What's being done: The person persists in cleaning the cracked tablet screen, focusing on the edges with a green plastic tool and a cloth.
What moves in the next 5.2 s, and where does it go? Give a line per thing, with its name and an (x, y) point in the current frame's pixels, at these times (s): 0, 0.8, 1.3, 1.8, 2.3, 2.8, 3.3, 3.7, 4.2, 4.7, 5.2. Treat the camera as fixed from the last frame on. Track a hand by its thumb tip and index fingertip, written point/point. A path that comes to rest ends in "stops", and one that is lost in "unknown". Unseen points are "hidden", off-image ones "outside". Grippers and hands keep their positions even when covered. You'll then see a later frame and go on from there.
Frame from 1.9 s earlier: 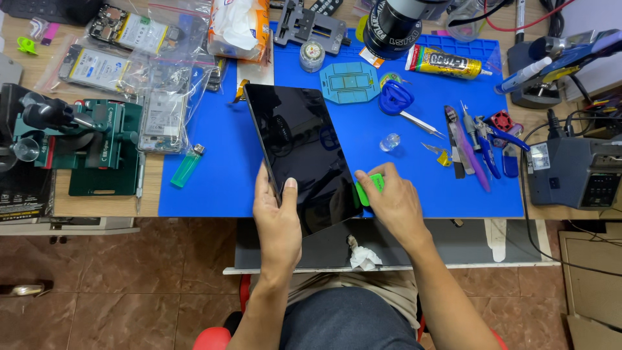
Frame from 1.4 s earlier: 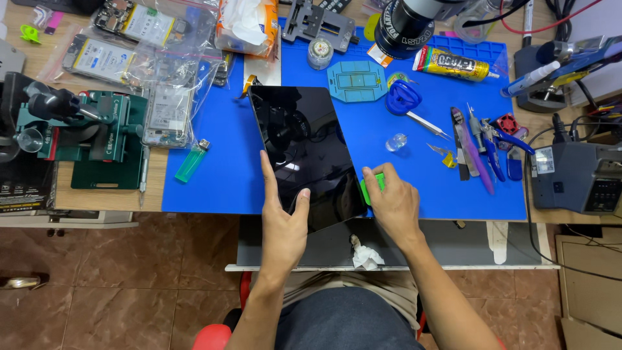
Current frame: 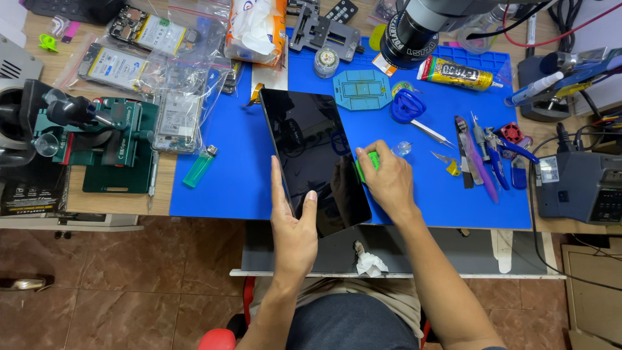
black tablet: (316, 160) (310, 165) (312, 170) (314, 175) (310, 165) (301, 160) (289, 196) (296, 226) (289, 195) (289, 177) (303, 179)
green plastic pry tool: (367, 165) (404, 183) (426, 188) (426, 188) (426, 188) (426, 188) (426, 188) (426, 188) (426, 188) (426, 188) (389, 189)
crumpled white tissue: (370, 263) (370, 263) (370, 263) (370, 263) (370, 263) (369, 263) (387, 231) (353, 171) (329, 287) (381, 265) (381, 265)
left hand: (311, 193)/(270, 155) (294, 196)/(264, 168) (276, 195)/(260, 173) (278, 205)/(259, 178) (273, 198)/(255, 170) (266, 194)/(250, 167) (249, 217)/(234, 190) (254, 239)/(244, 202) (252, 213)/(233, 182) (261, 205)/(234, 179) (280, 207)/(255, 187)
right hand: (357, 151)/(364, 159) (407, 164)/(400, 173) (430, 164)/(435, 171) (361, 138)/(371, 161) (360, 209)/(364, 208) (371, 270)/(374, 252) (392, 230)/(382, 215) (366, 181)/(359, 171) (349, 290)/(337, 288) (422, 190)/(438, 173) (389, 197)/(390, 178)

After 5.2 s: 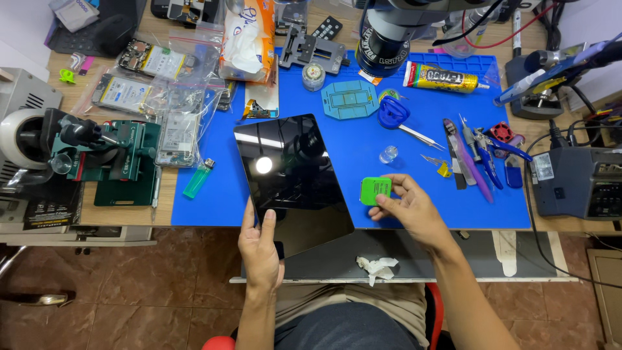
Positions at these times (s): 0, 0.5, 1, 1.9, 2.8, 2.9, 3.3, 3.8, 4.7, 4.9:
black tablet: (294, 185) (295, 184) (296, 183) (298, 181) (300, 176) (300, 177) (304, 176) stops
green plastic pry tool: (376, 191) (360, 175) (349, 173) (348, 174) (356, 189) (357, 190) (356, 189) (359, 190) (366, 207) (366, 208)
left hand: (270, 212)/(249, 195) (266, 209)/(250, 192) (261, 209)/(254, 192) (279, 208)/(258, 189) (284, 211)/(258, 192) (285, 225)/(257, 192) (348, 246)/(328, 218) (347, 246)/(340, 248) (347, 245)/(333, 238) (348, 244)/(329, 233)
right hand: (377, 198)/(378, 181) (363, 173)/(354, 163) (344, 162)/(345, 166) (342, 164)/(346, 167) (350, 180)/(355, 180) (351, 179)/(355, 181) (348, 178)/(354, 181) (352, 179)/(357, 184) (355, 196)/(362, 200) (355, 198)/(362, 202)

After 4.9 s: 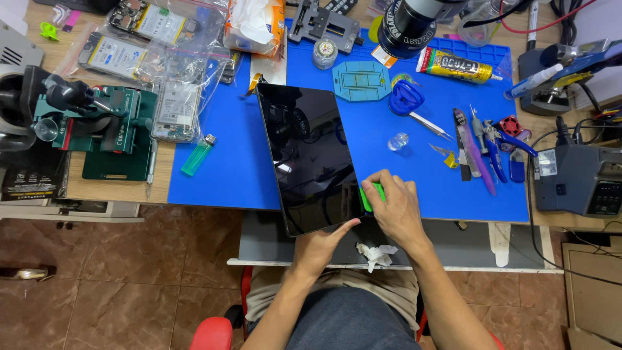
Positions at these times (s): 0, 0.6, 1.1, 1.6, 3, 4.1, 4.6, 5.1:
black tablet: (310, 157) (310, 159) (313, 154) (306, 153) (296, 141) stops
green plastic pry tool: (372, 195) (373, 200) (377, 199) (380, 187) (369, 172) stops
small clear dropper bottle: (398, 142) (398, 142) (398, 142) (409, 145) (389, 192) (386, 191) (383, 191) (390, 188)
left hand: (347, 231)/(328, 218) (356, 219)/(325, 191) (330, 240)/(334, 217) (298, 202)/(290, 191) (312, 190)/(290, 163) (311, 193)/(289, 169) stops
right hand: (361, 184)/(367, 189) (361, 190)/(368, 192) (370, 185)/(371, 177) (400, 152)/(410, 134) (387, 201)/(392, 182) (384, 199)/(388, 181) (381, 199)/(384, 181) (386, 198)/(392, 178)

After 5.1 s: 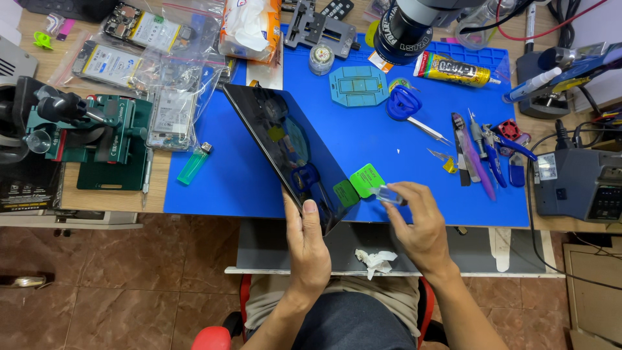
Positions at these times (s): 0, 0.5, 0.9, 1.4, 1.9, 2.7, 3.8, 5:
black tablet: (292, 154) (284, 168) (286, 172) (286, 172) (286, 171) (287, 171) (287, 171) (299, 171)
small clear dropper bottle: (390, 195) (414, 160) (421, 175) stops
left hand: (305, 203)/(284, 174) (252, 209)/(250, 198) (257, 208)/(240, 190) (256, 209)/(239, 190) (260, 207)/(237, 188) (275, 205)/(238, 186) (274, 205)/(237, 187) (340, 174)/(353, 165)
right hand: (386, 205)/(392, 185) (407, 168)/(419, 154) (382, 179)/(381, 165) (365, 182)/(364, 172) (365, 183)/(366, 171) (360, 187)/(363, 186) (360, 189)/(362, 185) (373, 178)/(373, 178)

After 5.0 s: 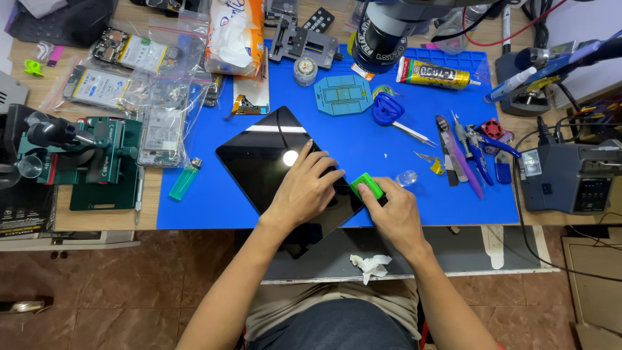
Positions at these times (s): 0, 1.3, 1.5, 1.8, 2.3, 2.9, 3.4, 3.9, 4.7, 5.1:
green plastic pry tool: (366, 188) (364, 188) (364, 187) (365, 185) (353, 167) (347, 161) (347, 161) (350, 166) (346, 168) (354, 178)
left hand: (330, 183)/(342, 173) (299, 146)/(302, 129) (282, 127)/(273, 113) (278, 120)/(275, 111) (278, 120)/(274, 112) (277, 120)/(272, 112) (282, 122)/(272, 112) (290, 129)/(282, 114) (337, 231)/(329, 209) (337, 231)/(331, 208)
right hand: (360, 185)/(361, 185) (359, 192)/(363, 185) (353, 190)/(373, 196) (353, 187)/(371, 193) (341, 170)/(357, 178) (341, 154)/(351, 170) (338, 159)/(351, 169) (340, 164)/(338, 157) (333, 166)/(336, 165) (341, 175)/(344, 175)

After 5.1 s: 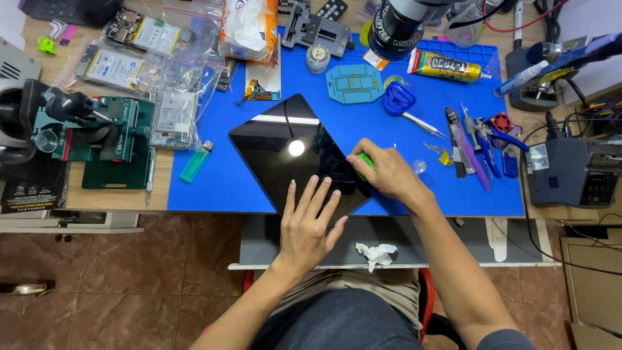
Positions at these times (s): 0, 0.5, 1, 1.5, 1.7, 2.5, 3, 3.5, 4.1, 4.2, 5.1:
black tablet: (299, 168) (300, 167) (300, 167) (300, 167) (300, 166) (300, 167) (299, 166) (299, 167) (301, 170) (301, 170) (314, 203)
green plastic pry tool: (363, 164) (372, 176) (374, 178) (375, 179) (374, 179) (374, 175) (371, 169) (367, 163) (397, 208) (378, 254) (395, 234)
left hand: (345, 216)/(340, 193) (346, 216)/(339, 193) (346, 215)/(341, 193) (346, 215)/(340, 193) (345, 215)/(340, 192) (345, 216)/(340, 193) (346, 216)/(341, 194) (346, 216)/(340, 193) (280, 141)/(261, 119) (264, 132)/(239, 116) (266, 203)/(235, 191)
right hand: (350, 161)/(353, 161) (359, 170)/(361, 171) (360, 172)/(363, 173) (361, 175)/(363, 175) (362, 171)/(365, 174) (361, 170)/(363, 172) (357, 165)/(359, 166) (352, 158)/(356, 160) (386, 194)/(377, 183) (363, 240)/(355, 237) (383, 220)/(375, 219)

